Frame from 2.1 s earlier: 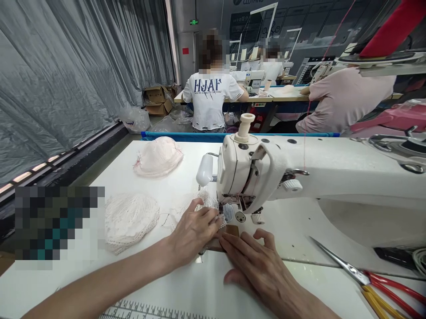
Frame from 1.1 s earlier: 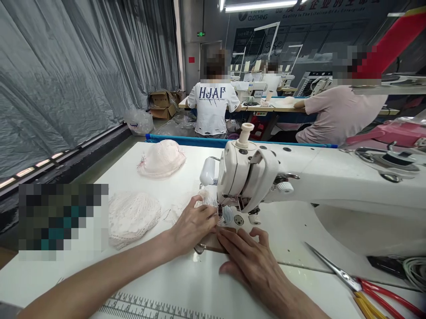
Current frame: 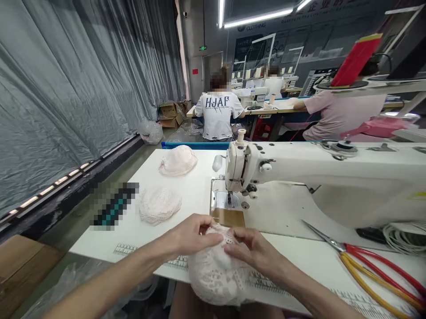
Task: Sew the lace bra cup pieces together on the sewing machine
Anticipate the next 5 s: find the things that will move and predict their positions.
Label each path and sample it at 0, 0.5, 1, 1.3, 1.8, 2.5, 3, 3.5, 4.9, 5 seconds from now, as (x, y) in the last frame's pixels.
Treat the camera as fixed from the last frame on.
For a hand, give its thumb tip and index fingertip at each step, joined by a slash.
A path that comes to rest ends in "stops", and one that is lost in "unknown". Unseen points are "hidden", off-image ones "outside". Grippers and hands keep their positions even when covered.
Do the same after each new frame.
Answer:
white lace bra cup piece: (218, 268) outside outside outside outside outside outside outside outside outside
left hand: (225, 237)/(216, 241) outside outside outside outside outside outside outside outside outside
right hand: (225, 247)/(228, 247) outside outside outside outside outside outside outside outside outside

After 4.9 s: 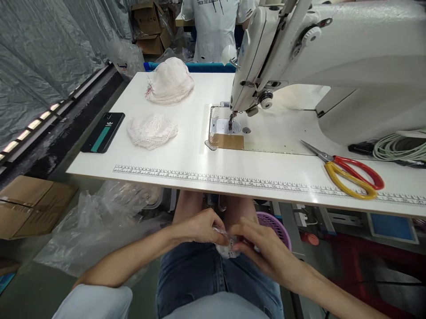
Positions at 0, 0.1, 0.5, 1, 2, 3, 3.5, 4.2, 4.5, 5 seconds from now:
white lace bra cup piece: (228, 245) (227, 250) (231, 256) (234, 260) (232, 244) (231, 246) (235, 258) (238, 242) (240, 244) (241, 245)
left hand: (229, 245)/(224, 244) (230, 248)/(223, 245) (234, 259)/(228, 253) (244, 265)/(237, 257) (239, 246)/(233, 249) (239, 248)/(233, 251) (247, 259)/(236, 257) (250, 243)/(240, 243) (251, 246)/(240, 247) (250, 246)/(244, 247)
right hand: (236, 239)/(231, 240) (233, 238)/(223, 241) (233, 236)/(234, 246) (268, 235)/(261, 241) (248, 239)/(248, 247) (251, 243)/(251, 254) (259, 247)/(248, 253) (257, 236)/(253, 230) (254, 239)/(254, 244) (265, 246)/(264, 249)

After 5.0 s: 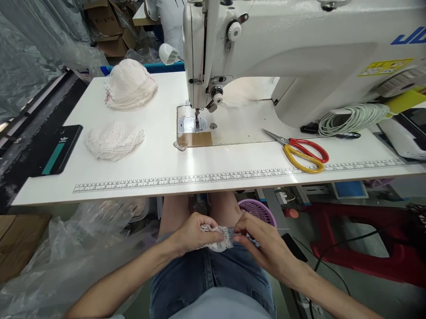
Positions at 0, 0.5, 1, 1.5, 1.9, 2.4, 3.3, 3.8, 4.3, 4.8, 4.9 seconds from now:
white lace bra cup piece: (219, 238) (217, 236) (218, 231) (215, 232) (213, 228) (213, 226) (213, 233) (218, 231) (213, 227) stops
left hand: (227, 237)/(223, 239) (224, 236)/(220, 239) (226, 232)/(223, 231) (216, 227)/(213, 224) (215, 229)/(213, 221) (215, 230)/(214, 221) (213, 228)/(211, 227) (217, 227)/(213, 229) (218, 228)/(214, 227) (216, 229)/(212, 223) (215, 228)/(212, 223)
right hand: (239, 234)/(240, 237) (258, 220)/(258, 227) (227, 250)/(223, 233) (217, 232)/(227, 241) (215, 228)/(222, 237) (215, 228)/(223, 235) (224, 239)/(226, 244) (220, 233)/(226, 240) (215, 225)/(224, 234) stops

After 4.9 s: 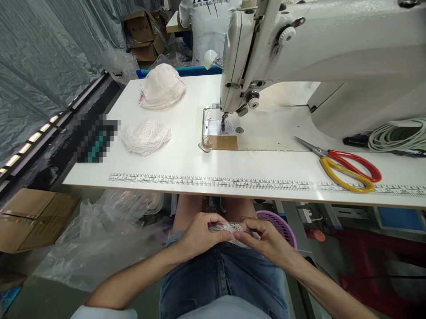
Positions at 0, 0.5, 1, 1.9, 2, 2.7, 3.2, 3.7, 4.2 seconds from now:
white lace bra cup piece: (229, 232) (230, 234) (233, 240) (232, 240) (232, 240) (207, 227) (204, 154) (209, 142) (214, 131)
left hand: (236, 235)/(231, 229) (232, 229)/(230, 230) (229, 235)/(223, 235) (232, 233)/(225, 234) (232, 235)/(225, 235) (222, 202)/(222, 208) (224, 139)/(221, 141) (213, 117)/(214, 128) (214, 130)/(223, 127)
right hand: (235, 230)/(246, 242) (232, 231)/(245, 243) (239, 248)/(244, 255) (234, 247)/(240, 255) (234, 247)/(241, 255) (224, 212)/(247, 226) (237, 141)/(224, 143) (230, 143)/(220, 142) (226, 144)/(222, 139)

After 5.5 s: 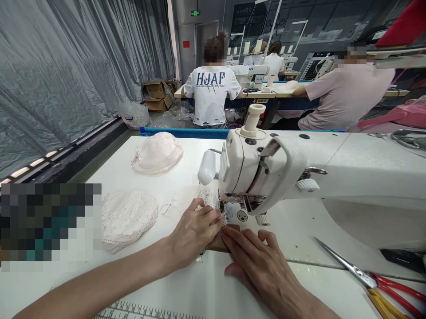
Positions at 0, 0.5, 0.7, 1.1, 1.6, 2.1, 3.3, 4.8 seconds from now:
white lace bra cup piece: (209, 198) (208, 198) (209, 195) (209, 207) (207, 283) hidden outside outside
right hand: (226, 264)/(221, 237) (227, 258)/(220, 234) (225, 255)/(220, 230) (226, 247)/(219, 233) (221, 307)/(211, 247) unknown

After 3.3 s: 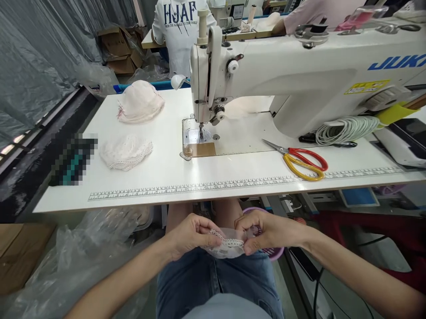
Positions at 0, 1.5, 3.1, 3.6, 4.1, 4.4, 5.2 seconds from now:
white lace bra cup piece: (225, 244) (218, 249) hidden hidden (232, 220) (211, 232) hidden
white mesh bra cup piece: outside outside outside outside hidden (244, 299) (202, 271)
left hand: (225, 243)/(223, 239) (208, 244)/(207, 243) unknown
right hand: (244, 254)/(240, 252) (240, 261)/(234, 258) (382, 183)/(359, 187) outside unknown

